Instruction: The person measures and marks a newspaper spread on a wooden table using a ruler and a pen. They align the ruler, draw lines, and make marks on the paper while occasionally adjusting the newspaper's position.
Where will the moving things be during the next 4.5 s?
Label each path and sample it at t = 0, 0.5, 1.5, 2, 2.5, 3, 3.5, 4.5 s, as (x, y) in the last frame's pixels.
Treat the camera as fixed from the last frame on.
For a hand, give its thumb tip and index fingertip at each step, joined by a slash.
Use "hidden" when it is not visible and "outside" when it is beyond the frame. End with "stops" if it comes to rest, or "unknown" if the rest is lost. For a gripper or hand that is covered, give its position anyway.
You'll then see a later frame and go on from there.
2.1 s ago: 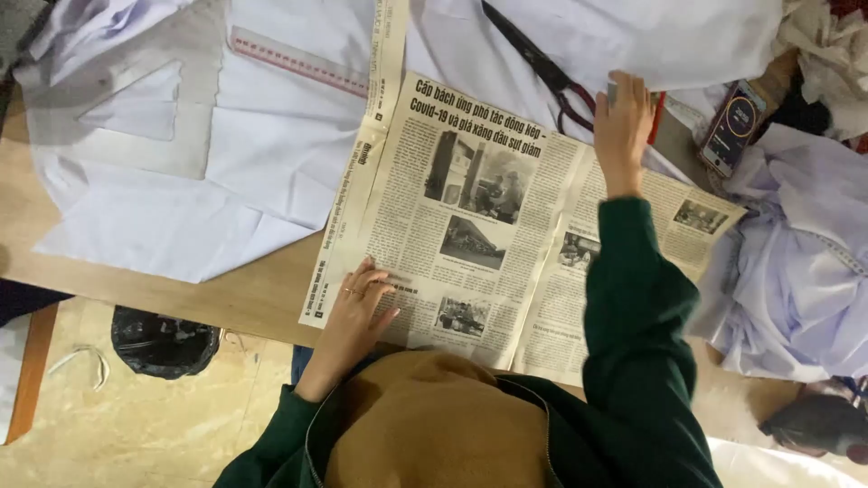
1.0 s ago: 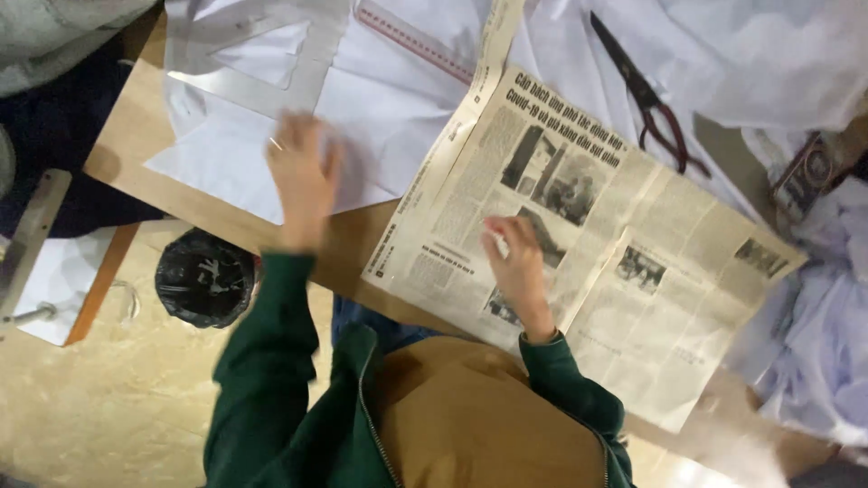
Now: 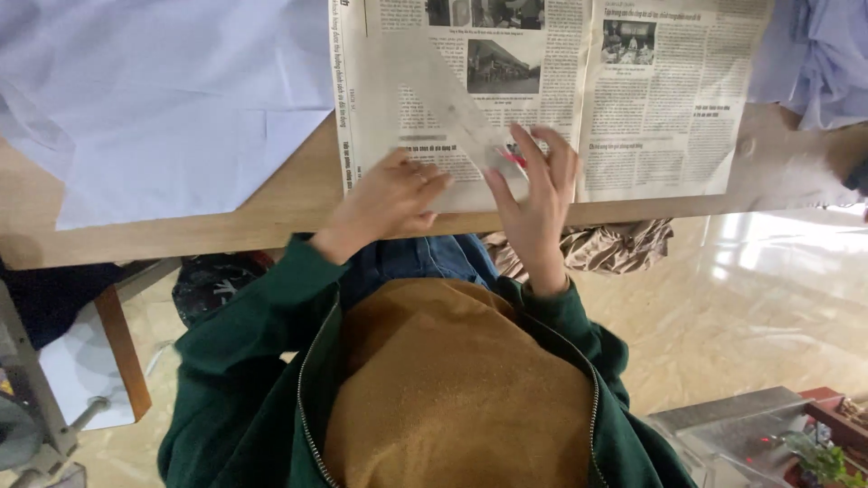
long clear ruler with red markings: hidden hidden outside (274, 12) (344, 149) (545, 145) (528, 125) (524, 113)
red pen: (515, 159) (486, 119) outside (265, 32) (278, 222) (447, 170) (435, 144) (518, 127)
white fabric piece: (170, 102) (170, 102) (170, 102) (170, 102) (147, 47) outside outside outside
left hand: (439, 213)/(444, 183) (442, 189)/(434, 150) (405, 200)/(380, 149) (404, 198)/(376, 143) (349, 158)/(325, 122) outside (316, 14)/outside (363, 363)/(380, 360)
right hand: (485, 165)/(513, 129) (472, 138)/(485, 99) outside unknown

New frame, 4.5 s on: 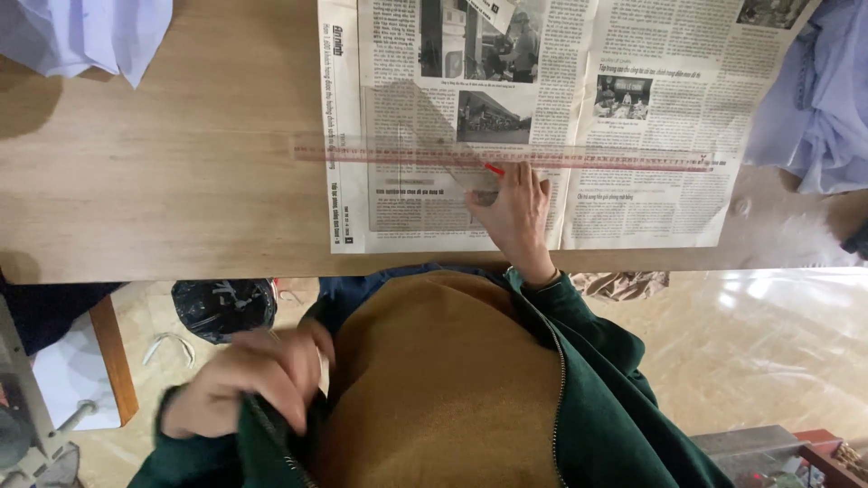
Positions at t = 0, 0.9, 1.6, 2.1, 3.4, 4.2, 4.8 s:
newspaper spread: (549, 108) (538, 114) (534, 116) (535, 122) (556, 122) stops
long clear ruler with red markings: (502, 156) (481, 102) (481, 102) (492, 117) (509, 223) (487, 222) (485, 224)
clear triangular set square: (418, 156) (500, 117) (561, 38) (608, 21) stops
red pen: (495, 169) (621, 145) (554, 60) (517, 108) (607, 210) (583, 224) (568, 218)
left hand: (278, 439)/(302, 430) (305, 180)/(312, 176) (396, 223)/(391, 193) (433, 232)/(429, 189) (479, 228)/(468, 211) (472, 261)/(472, 236) (463, 258)/(469, 232)
right hand: (467, 199)/(500, 171) (573, 150)/(558, 138) (532, 81)/(546, 57) (511, 126)/(508, 108) (592, 206)/(607, 202) (559, 230)/(574, 214) (537, 231)/(560, 213)

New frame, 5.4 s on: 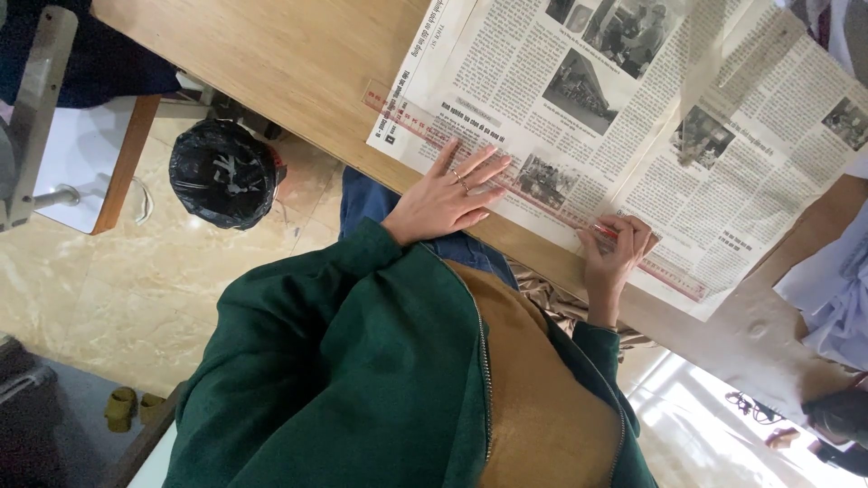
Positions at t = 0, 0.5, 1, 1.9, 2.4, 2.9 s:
long clear ruler with red markings: (532, 191) (548, 198) (577, 210) (559, 207) stops
red pen: (606, 230) (626, 250) (743, 347) (664, 220) (11, 16) hidden
left hand: (493, 212)/(509, 190) (504, 212)/(523, 183) (589, 243)/(598, 212) (622, 222)/(622, 225) (43, 61)/(26, 46) (131, 25)/(129, 73)
right hand: (572, 230)/(602, 221) (625, 233)/(629, 227) (765, 360)/(741, 333) (654, 212)/(631, 205) (561, 204)/(544, 192) (565, 226)/(554, 206)

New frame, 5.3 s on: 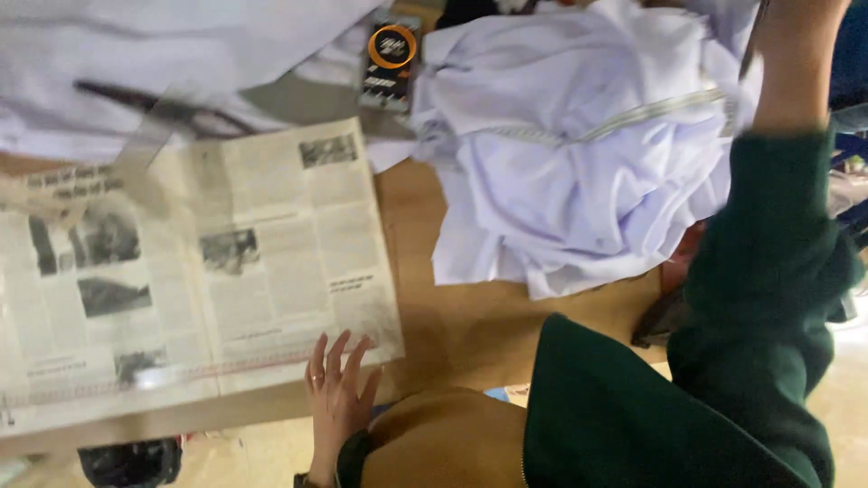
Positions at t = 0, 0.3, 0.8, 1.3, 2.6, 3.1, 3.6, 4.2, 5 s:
long clear ruler with red markings: (170, 377) (170, 377) (170, 377) (155, 384) (166, 375) (146, 380) (177, 373) (203, 366) (197, 365)
black pen: (750, 47) (455, 265) (257, 414) (248, 363) (249, 364) (261, 381) (409, 370) (411, 350) (384, 364)
left hand: (377, 368)/(369, 343) (284, 407)/(268, 385) (170, 441)/(151, 407) (63, 419)/(41, 401) (100, 402)/(58, 386) (81, 404)/(52, 387) (286, 389)/(295, 369) (332, 345)/(359, 332) (330, 343)/(358, 331)
right hand: outside (429, 259)/(431, 217) (247, 389)/(247, 362) (227, 380)/(216, 358) (226, 380)/(226, 352) (251, 366)/(259, 339) (408, 367)/(417, 368) (394, 348)/(386, 354) (379, 350)/(421, 343)

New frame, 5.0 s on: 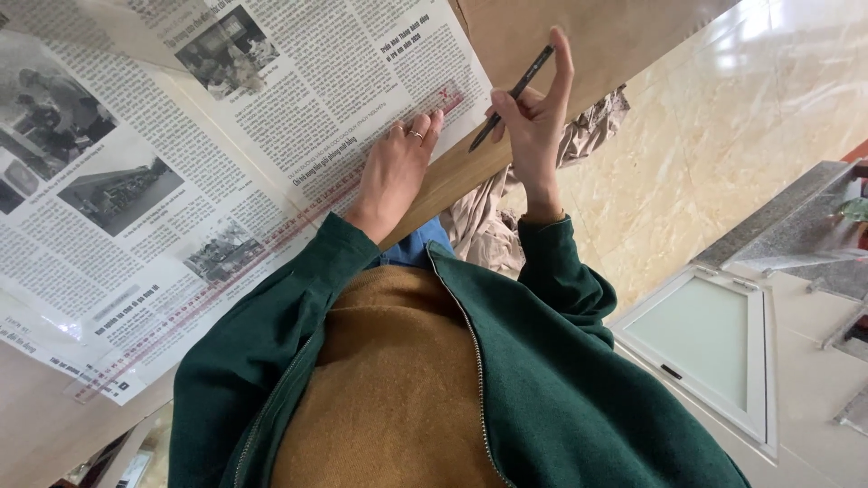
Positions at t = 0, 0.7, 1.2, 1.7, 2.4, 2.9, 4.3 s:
long clear ruler with red markings: (278, 237) (273, 239) (281, 235) (283, 233) (279, 237) (279, 235) (243, 258)
black pen: (511, 98) (530, 100) (517, 102) (513, 102) (493, 120) (489, 118) (384, 192)
left hand: (408, 144)/(436, 110) (408, 145)/(437, 112) (407, 145)/(436, 111) (407, 145)/(438, 111) (374, 176)/(394, 142) (380, 175)/(403, 134) (323, 257)/(299, 228)
right hand: (495, 88)/(558, 34) (497, 88)/(508, 98) (489, 90)/(498, 100) (487, 89)/(492, 99) (461, 108)/(471, 119) (459, 105)/(469, 119) (350, 188)/(359, 192)

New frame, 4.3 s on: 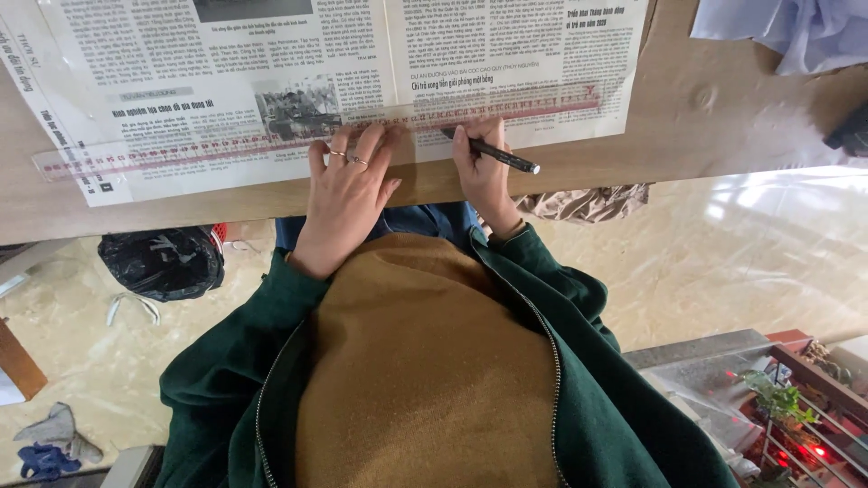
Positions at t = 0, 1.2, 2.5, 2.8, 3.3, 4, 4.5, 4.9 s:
long clear ruler with red markings: (323, 133) (313, 133) (298, 137) (296, 136) (301, 135) (305, 135) (295, 141) (283, 139)
black pen: (491, 150) (490, 148) (402, 158) (367, 159) (359, 157) (356, 160) outside (389, 34)
left hand: (396, 178)/(395, 136) (385, 181)/(394, 140) (301, 198)/(276, 157) (299, 195)/(281, 154) (304, 201)/(280, 156) (305, 199)/(283, 158) (274, 164)/(229, 107) (266, 170)/(223, 111)
right hand: (462, 128)/(467, 137) (461, 127)/(463, 140) (364, 140)/(376, 152) (329, 141)/(344, 152) (321, 138)/(336, 151) (321, 141)/(335, 151) outside unknown

